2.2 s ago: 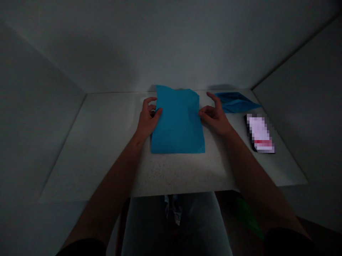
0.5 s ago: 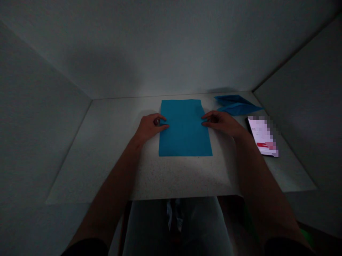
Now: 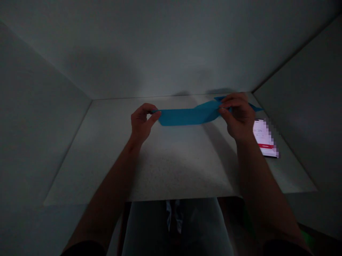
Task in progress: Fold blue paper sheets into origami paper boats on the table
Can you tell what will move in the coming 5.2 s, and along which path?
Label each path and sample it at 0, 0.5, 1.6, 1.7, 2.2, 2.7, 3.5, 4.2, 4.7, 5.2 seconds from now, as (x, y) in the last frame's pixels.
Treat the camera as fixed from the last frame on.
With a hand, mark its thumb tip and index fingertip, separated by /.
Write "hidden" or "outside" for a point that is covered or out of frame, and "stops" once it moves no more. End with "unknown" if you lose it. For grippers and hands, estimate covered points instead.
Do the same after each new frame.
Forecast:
blue origami paper sheet: (187, 116) (184, 128) (178, 133) (179, 134) (180, 134) (183, 134) (182, 133) (180, 131) stops
left hand: (162, 110)/(155, 113) (161, 111)/(156, 114) (168, 119)/(165, 114) (172, 120)/(170, 117) (176, 135)/(178, 126) (176, 134)/(181, 129) (176, 133)/(181, 127) (175, 132)/(179, 125) (177, 129)/(179, 127) (172, 131)/(174, 121)
right hand: (219, 109)/(219, 108) (204, 109)/(206, 110) (190, 130)/(185, 127) (190, 131)/(185, 127) (189, 131)/(185, 127) (269, 132)/(266, 126) (202, 130)/(200, 123) (193, 139)/(188, 134) (194, 133)/(192, 132) (193, 124)/(195, 122)

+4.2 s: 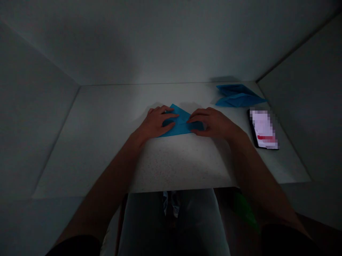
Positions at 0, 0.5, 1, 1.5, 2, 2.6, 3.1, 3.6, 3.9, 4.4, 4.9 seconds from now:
blue origami paper sheet: (179, 122) (180, 122) (180, 121) (181, 120) (186, 110) (188, 103) (186, 106) (181, 116) (181, 119) (181, 115) (181, 116)
left hand: (173, 123)/(178, 116) (175, 120)/(178, 117) (170, 122)/(173, 111) (169, 121)/(164, 110) (174, 123)/(168, 106) (169, 106)/(166, 106) (167, 107)/(163, 105) (162, 108)/(158, 106) (177, 134)/(178, 117) (174, 123)/(174, 117) (173, 123)/(178, 116)
right hand: (192, 130)/(187, 125) (194, 124)/(191, 123) (193, 115)/(195, 113) (196, 112)/(200, 113) (207, 100)/(202, 96) (215, 94)/(211, 99) (204, 105)/(204, 104) (198, 109)/(198, 105) (192, 126)/(190, 114) (196, 115)/(196, 115) (200, 130)/(196, 121)

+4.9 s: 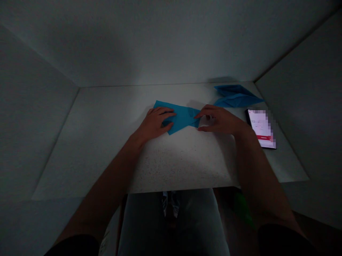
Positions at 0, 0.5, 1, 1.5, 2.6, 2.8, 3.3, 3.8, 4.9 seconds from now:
blue origami paper sheet: (180, 117) (179, 117) (181, 118) (183, 117) (181, 120) (182, 120) (183, 121) (185, 126) (184, 129)
left hand: (172, 124)/(177, 117) (172, 124)/(178, 119) (160, 119)/(162, 107) (157, 117)/(159, 107) (162, 114)/(163, 106) (162, 116)/(161, 107) (162, 119)/(161, 115) (163, 121)/(167, 113) (168, 128)/(165, 120)
right hand: (198, 130)/(195, 121) (195, 120)/(193, 119) (197, 117)/(197, 106) (198, 116)/(197, 107) (198, 118)/(193, 111) (197, 119)/(196, 108) (198, 118)/(199, 113) (198, 122)/(196, 114) (198, 129)/(202, 124)

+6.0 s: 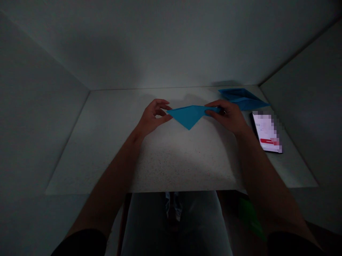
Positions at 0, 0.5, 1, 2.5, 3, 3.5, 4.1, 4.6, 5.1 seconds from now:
blue origami paper sheet: (190, 115) (190, 113) (185, 113) (186, 101) (187, 107) (185, 117) (182, 122) stops
left hand: (172, 117)/(166, 105) (174, 120)/(168, 114) (170, 107)/(165, 107) (170, 112)/(166, 109) (168, 111)/(165, 111) (174, 120)/(176, 109) (173, 124)/(175, 117) (173, 121)/(174, 115) (176, 125)/(176, 119)
right hand: (206, 112)/(205, 108) (207, 110)/(207, 107) (206, 111)/(207, 107) (207, 107)/(209, 104) (209, 106)/(211, 106) (203, 113)/(204, 107) (191, 126)/(185, 120) (194, 120)/(195, 117) (192, 123)/(198, 121)

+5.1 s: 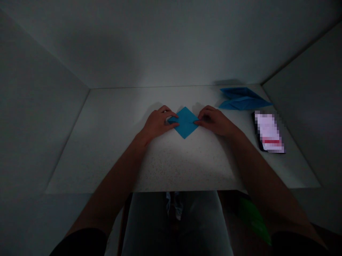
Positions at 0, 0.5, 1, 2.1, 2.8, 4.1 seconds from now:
blue origami paper sheet: (185, 122) (191, 114) (187, 114) (189, 122) (185, 118) (184, 119)
left hand: (177, 124)/(177, 118) (180, 125)/(180, 112) (178, 117)/(176, 114) (187, 129)/(185, 112) (176, 119)/(182, 111) (180, 115)/(178, 113)
right hand: (194, 123)/(199, 121) (201, 109)/(203, 109) (196, 116)/(196, 111) (186, 124)/(186, 110) (193, 118)/(188, 110) (190, 119)/(191, 110)

